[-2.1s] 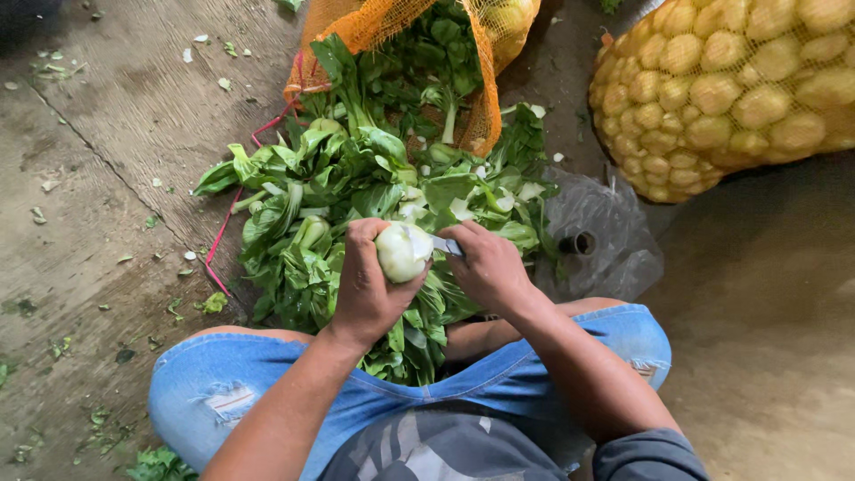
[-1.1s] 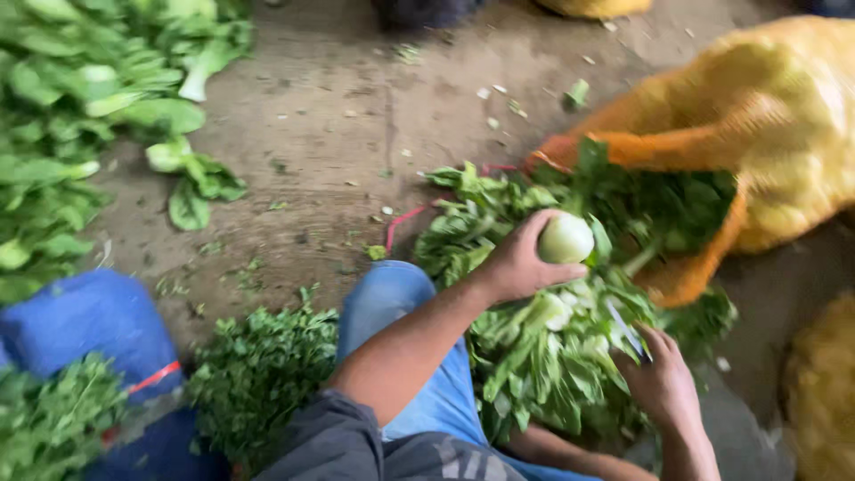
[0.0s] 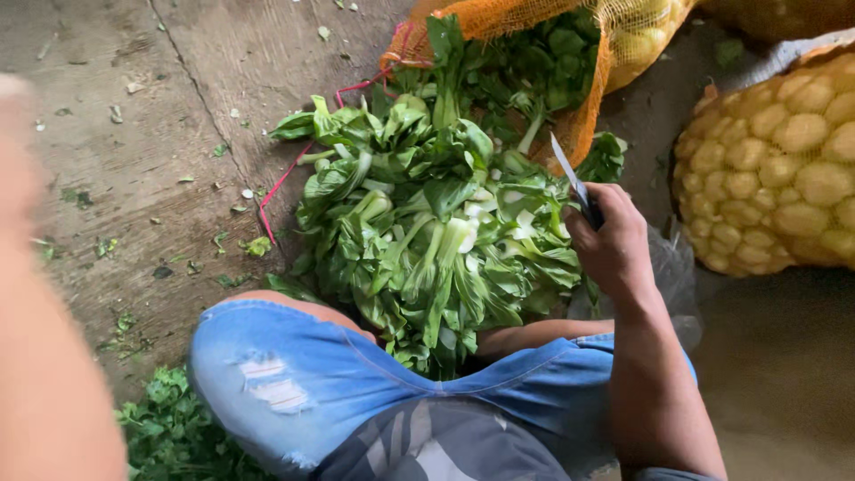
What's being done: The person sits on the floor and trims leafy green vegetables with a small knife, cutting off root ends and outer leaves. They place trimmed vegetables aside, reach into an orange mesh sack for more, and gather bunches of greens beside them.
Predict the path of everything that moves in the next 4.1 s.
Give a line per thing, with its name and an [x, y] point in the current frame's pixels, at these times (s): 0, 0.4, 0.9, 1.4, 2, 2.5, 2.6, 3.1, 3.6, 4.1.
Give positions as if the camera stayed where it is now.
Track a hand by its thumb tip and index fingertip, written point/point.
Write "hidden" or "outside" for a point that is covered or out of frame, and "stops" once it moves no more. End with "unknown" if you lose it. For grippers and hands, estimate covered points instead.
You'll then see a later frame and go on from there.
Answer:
small knife with dark handle: [580, 191] [557, 202] [583, 195] [550, 227] [479, 266] [486, 265] [497, 252] [507, 239] [516, 262] [531, 225]
bok choy head: [464, 147] [467, 163] [512, 175] [506, 232] [461, 237] [467, 249] [464, 253] [467, 263] [464, 269] [385, 210]
left hand: [253, 122]/[177, 23] [461, 166]/[470, 147] [456, 186]/[483, 159] [460, 309]/[448, 219] [474, 263]/[448, 208] [472, 273]/[456, 219] [472, 274]/[456, 221] [472, 283]/[459, 230] [467, 301]/[463, 237] [383, 182]/[351, 141]
right hand: [569, 212]/[581, 189] [560, 219]/[569, 194] [556, 199]/[545, 200] [506, 259]/[520, 198] [490, 279]/[486, 242] [500, 272]/[496, 244] [505, 267]/[502, 242] [519, 257]/[516, 241] [494, 294]/[485, 236] [520, 251]/[528, 199]

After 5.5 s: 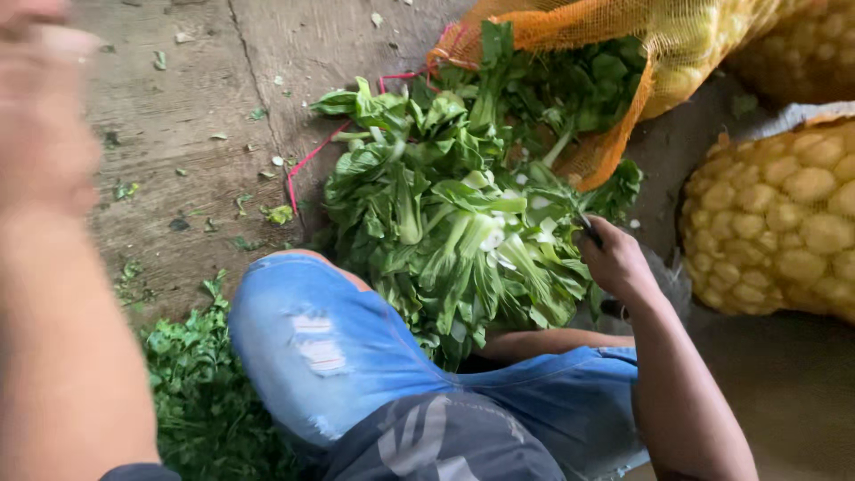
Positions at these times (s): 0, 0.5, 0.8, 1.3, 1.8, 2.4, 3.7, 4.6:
small knife with dark handle: [586, 227] [567, 222] [563, 227] [517, 275] [511, 283] [536, 272] [545, 241] [544, 250]
small bok choy head: hidden [416, 227] [432, 218] [466, 259] [483, 279] [502, 256] [495, 271] [490, 246]
left hand: [88, 46]/outside [404, 234]/[409, 231] [425, 234]/[434, 211] [462, 261]/[475, 236] [481, 297]/[494, 268] [497, 266]/[500, 233] [499, 298]/[506, 233] [494, 276]/[487, 228]
right hand: [577, 236]/[580, 217] [571, 242]/[576, 221] [568, 244]/[574, 226] [522, 284]/[521, 253] [520, 294]/[513, 265] [502, 291]/[527, 222] [521, 251]/[502, 247] [530, 251]/[544, 264]

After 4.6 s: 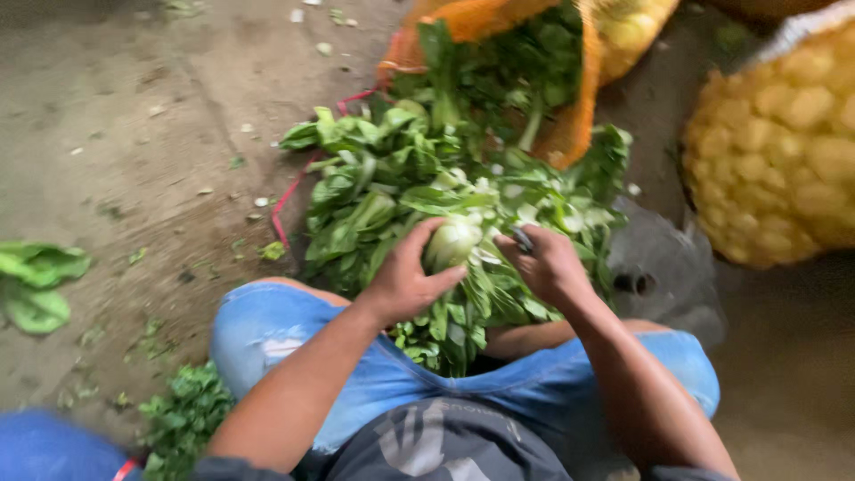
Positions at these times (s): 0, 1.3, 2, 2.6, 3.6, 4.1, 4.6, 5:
small knife with dark handle: [518, 237] [529, 201] [525, 216] [504, 210] [484, 242] [489, 247] [524, 239] [518, 248]
large bok choy head: [401, 123] [401, 123] [391, 117] [445, 190] [443, 210] [458, 232] [443, 227] [440, 224]
right hand: [503, 241]/[523, 251] [519, 212]/[527, 195] [519, 223]/[527, 202] [508, 185]/[481, 204] [492, 251]/[489, 224] [496, 254]/[490, 236] [521, 257]/[512, 253] [522, 265]/[511, 248]

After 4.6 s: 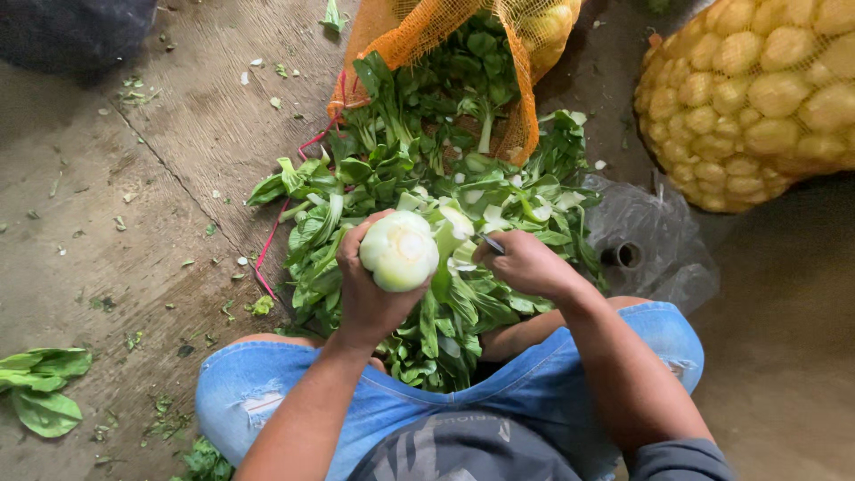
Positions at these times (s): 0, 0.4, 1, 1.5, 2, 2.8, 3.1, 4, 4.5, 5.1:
small knife with dark handle: [490, 242] [482, 254] [457, 266] [454, 285] [464, 263] [468, 275] [481, 277] [464, 269] [472, 266] [460, 256]
large bok choy head: [398, 251] [397, 248] [426, 265] [427, 269] [431, 275] [429, 254] [444, 268] [428, 255] [434, 265] [442, 274]
bok choy outer leaf: hidden hidden hidden hidden hidden hidden [380, 259] [392, 252] [399, 248] [399, 248]
left hand: [434, 269]/[373, 223] [431, 275]/[376, 220] [447, 294]/[408, 237] [448, 298]/[412, 242] [450, 303]/[416, 247] [437, 287]/[416, 231] [401, 236]/[409, 221] [448, 289]/[401, 224] [452, 299]/[411, 233] [446, 308]/[416, 230]
right hand: [490, 260]/[482, 257] [489, 269]/[475, 254] [472, 270]/[465, 251] [469, 282]/[468, 269] [478, 263]/[475, 251] [454, 298]/[453, 215] [468, 299]/[459, 223] [481, 277]/[462, 246] [484, 270]/[473, 255] [444, 279]/[439, 235]

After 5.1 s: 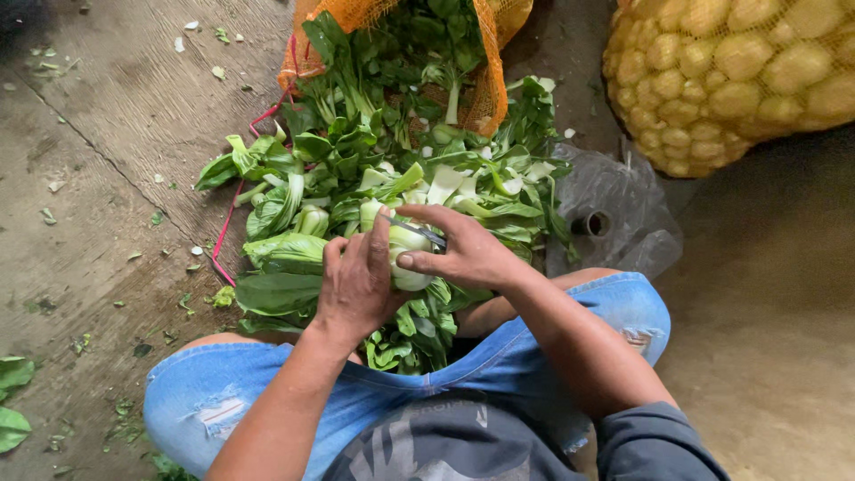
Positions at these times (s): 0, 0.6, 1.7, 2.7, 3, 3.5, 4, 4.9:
small knife with dark handle: [426, 234] [481, 184] [468, 189] [462, 173] [466, 163] [442, 162] [433, 178] [420, 230]
large bok choy head: [407, 254] [381, 234] [382, 234] [33, 479] hidden hidden hidden hidden
small bok choy head: [310, 223] [310, 223] [310, 223] [310, 223] [310, 223] [316, 211] [284, 183] [383, 230]
left hand: [416, 288]/[378, 209] [403, 261]/[352, 197] [402, 264]/[352, 204] outside outside [318, 214]/[302, 194] [300, 195]/[275, 169] [408, 243]/[373, 204]
right hand: [411, 260]/[404, 212] [454, 182]/[457, 170] [477, 204]/[479, 196] [453, 190]/[466, 176] [464, 184]/[473, 169] [446, 177]/[446, 158] [443, 194]/[441, 175] [432, 235]/[426, 220]

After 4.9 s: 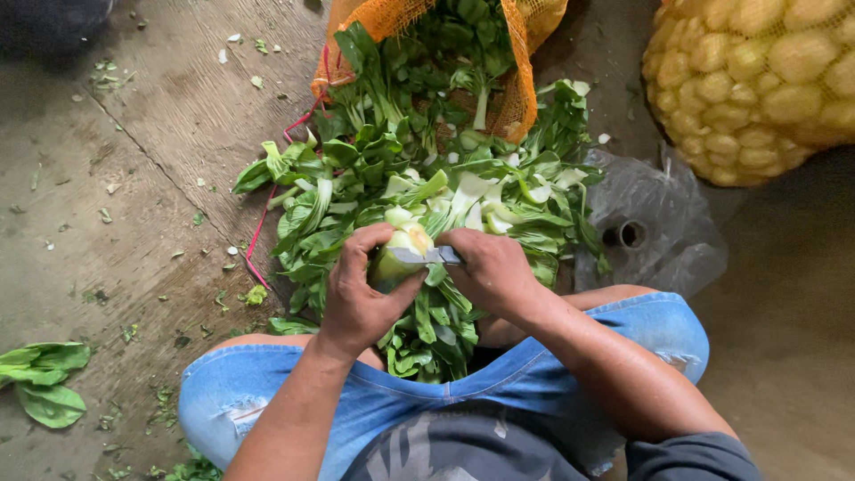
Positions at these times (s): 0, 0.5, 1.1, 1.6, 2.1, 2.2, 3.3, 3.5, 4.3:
small knife with dark handle: [438, 255] [450, 264] [455, 240] [537, 160] [521, 195] [515, 199] [501, 193] [497, 193] [465, 225]
small bok choy head: [401, 254] [405, 256] [424, 256] [544, 174] [547, 154] stops
small bok choy head: hidden hidden hidden hidden hidden hidden [457, 278] [436, 311] [436, 311]
left hand: [423, 272]/[387, 235] [424, 274]/[392, 231] [424, 237]/[425, 226] [392, 230]/[379, 223] [406, 208]/[380, 208] [390, 176]/[359, 148] [389, 271]/[382, 253] [396, 281]/[386, 266] [430, 267]/[421, 217]
right hand: [450, 260]/[444, 245] [434, 286]/[426, 228] [436, 265]/[435, 210] [529, 183]/[555, 131] [507, 206]/[521, 161] [502, 209]/[515, 162] [475, 204]/[471, 207] [467, 215]/[468, 195] [434, 258]/[431, 217]

